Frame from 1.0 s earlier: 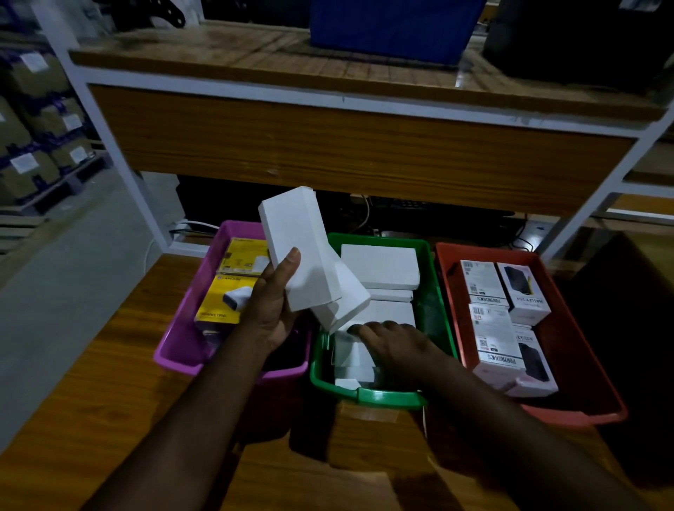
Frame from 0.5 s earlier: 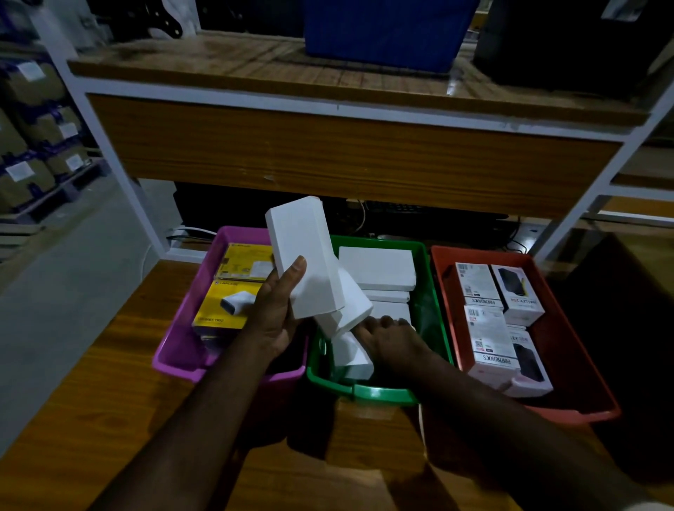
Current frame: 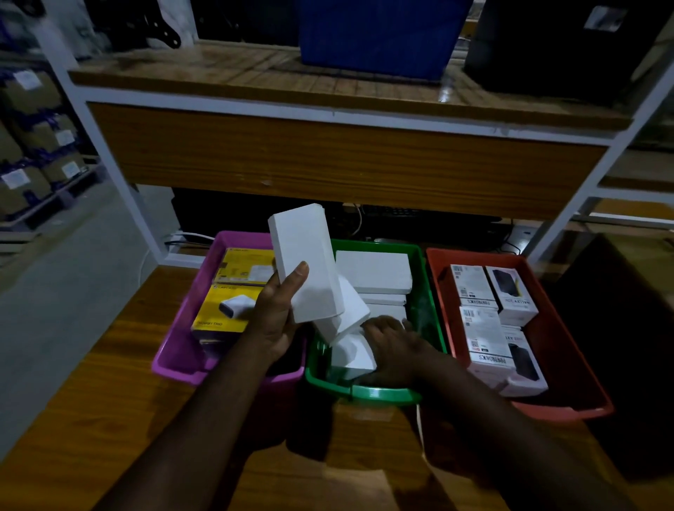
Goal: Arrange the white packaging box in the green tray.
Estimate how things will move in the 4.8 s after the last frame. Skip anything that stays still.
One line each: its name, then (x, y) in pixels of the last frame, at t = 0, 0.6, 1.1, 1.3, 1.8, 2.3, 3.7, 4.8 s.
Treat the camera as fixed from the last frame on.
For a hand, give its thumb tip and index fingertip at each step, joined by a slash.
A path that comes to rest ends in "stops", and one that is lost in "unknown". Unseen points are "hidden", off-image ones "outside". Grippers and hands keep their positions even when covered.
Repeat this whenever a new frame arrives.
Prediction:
white packaging box: (306, 263) (317, 255) (316, 264) (315, 267) (328, 278) (373, 325) (365, 306) (371, 307)
white packaging box: (344, 309) (369, 303) (363, 302) (363, 302) (363, 312) hidden hidden hidden
white packaging box: (355, 356) (373, 358) stops
left hand: (306, 269)/(307, 259) (319, 261)/(327, 257) (324, 267)/(317, 264) (319, 269)/(317, 267) (321, 273)/(315, 266) (374, 333)/(368, 300) (345, 292)/(347, 254) (362, 318)/(354, 293)
right hand: (351, 379)/(359, 321) (380, 293)/(374, 285) (367, 331)/(366, 277) (368, 333)/(365, 284) (374, 324)/(373, 316) (397, 299)/(401, 274) (387, 298)/(378, 263) (373, 290)/(378, 255)

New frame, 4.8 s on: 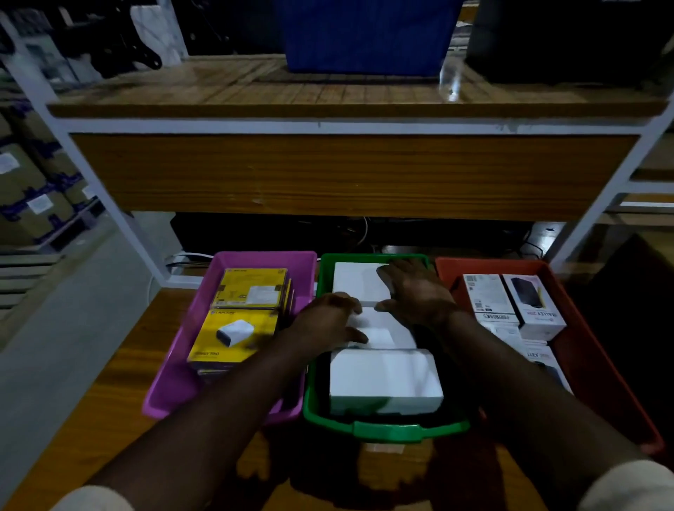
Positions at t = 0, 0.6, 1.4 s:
white packaging box: (384, 380) (368, 383) (367, 379)
right hand: (378, 308)/(382, 269) (371, 397)/(366, 341) (363, 396)/(367, 344)

